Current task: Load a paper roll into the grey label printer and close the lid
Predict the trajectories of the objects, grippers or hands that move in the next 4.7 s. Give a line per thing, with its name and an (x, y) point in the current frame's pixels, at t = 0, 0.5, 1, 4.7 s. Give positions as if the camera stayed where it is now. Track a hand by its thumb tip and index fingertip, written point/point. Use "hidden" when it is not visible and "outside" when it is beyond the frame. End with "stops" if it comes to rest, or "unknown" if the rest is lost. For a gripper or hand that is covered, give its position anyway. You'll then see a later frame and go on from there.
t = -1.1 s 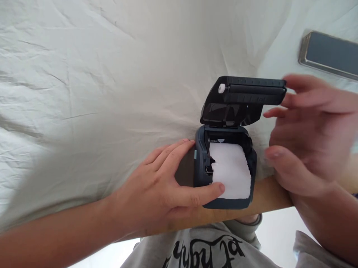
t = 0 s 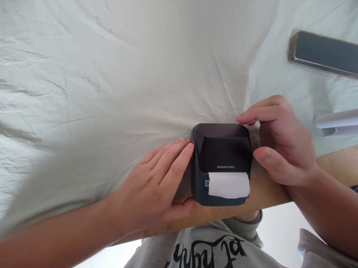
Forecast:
left hand: (189, 183)/(193, 148) (196, 186)/(193, 150) (195, 193)/(197, 151) (190, 189)/(197, 149)
right hand: (243, 154)/(229, 127) (228, 151)/(215, 119) (249, 141)/(252, 125) unknown

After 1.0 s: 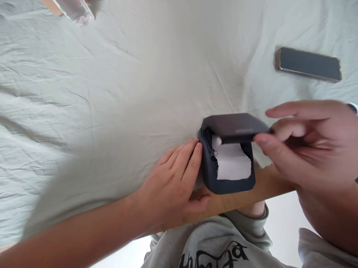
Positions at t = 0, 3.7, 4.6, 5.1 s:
left hand: (206, 186)/(206, 146) (201, 183)/(206, 145) (202, 182)/(207, 147) (199, 183)/(227, 177)

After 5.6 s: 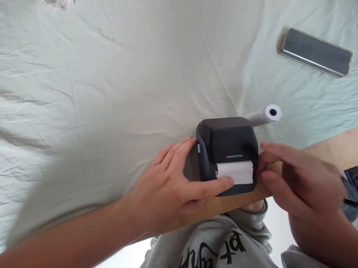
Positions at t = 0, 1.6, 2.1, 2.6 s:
left hand: (200, 185)/(228, 176) (193, 178)/(217, 159) (193, 178)/(216, 160) (198, 181)/(203, 146)

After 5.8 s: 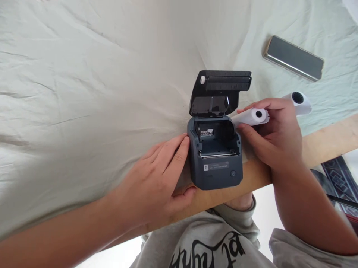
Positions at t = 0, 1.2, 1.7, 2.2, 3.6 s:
white paper roll with small core: (250, 118) (213, 136) (218, 149) (225, 167) (251, 119)
left hand: (187, 176)/(194, 141) (185, 177)/(194, 139) (184, 179)/(211, 167) (186, 180)/(214, 173) (185, 184)/(197, 137)
right hand: (235, 127)/(245, 108) (226, 131)/(221, 143) (241, 161)/(240, 150) (256, 139)/(254, 108) (232, 152)/(234, 113)

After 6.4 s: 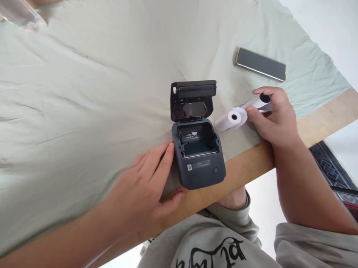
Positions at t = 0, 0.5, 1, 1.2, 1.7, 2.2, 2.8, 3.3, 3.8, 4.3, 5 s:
white paper roll with wide black core: (259, 103) (176, 151) (182, 146) (188, 147) (194, 141) (198, 132) (194, 149) (202, 152) (203, 165) stops
left hand: (174, 180)/(176, 145) (180, 183)/(177, 149) (180, 184)/(178, 149) (178, 182)/(177, 146) (177, 182)/(181, 142) (178, 182)/(180, 143) (175, 184)/(195, 158) (175, 183)/(200, 174) (176, 184)/(193, 158) (176, 182)/(190, 157) (179, 183)/(192, 150)
right hand: (244, 107)/(249, 94) (220, 143)/(198, 132) (208, 143)/(207, 151) (212, 150)/(205, 159) (206, 142)/(211, 144) (210, 135)/(220, 135) (207, 164)/(202, 161) (221, 129)/(212, 85) (218, 169)/(201, 133) (213, 167)/(201, 148) (222, 149)/(229, 155)

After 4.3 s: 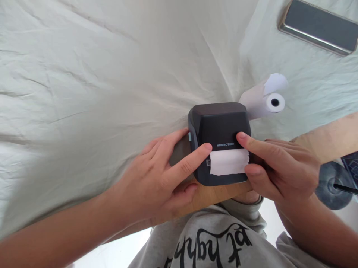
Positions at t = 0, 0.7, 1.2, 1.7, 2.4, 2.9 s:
white paper roll with wide black core: (229, 161) (229, 161) (239, 155) (232, 160) stops
left hand: (189, 173)/(207, 148) (190, 173)/(211, 140) (191, 174)/(210, 138) (191, 172)/(211, 135) (193, 171)/(204, 127) (190, 169)/(196, 134)
right hand: (238, 164)/(223, 139) (253, 142)/(254, 150) (248, 138)/(254, 153) (250, 137)/(258, 153) (247, 138)/(254, 154) (245, 140)/(260, 155)

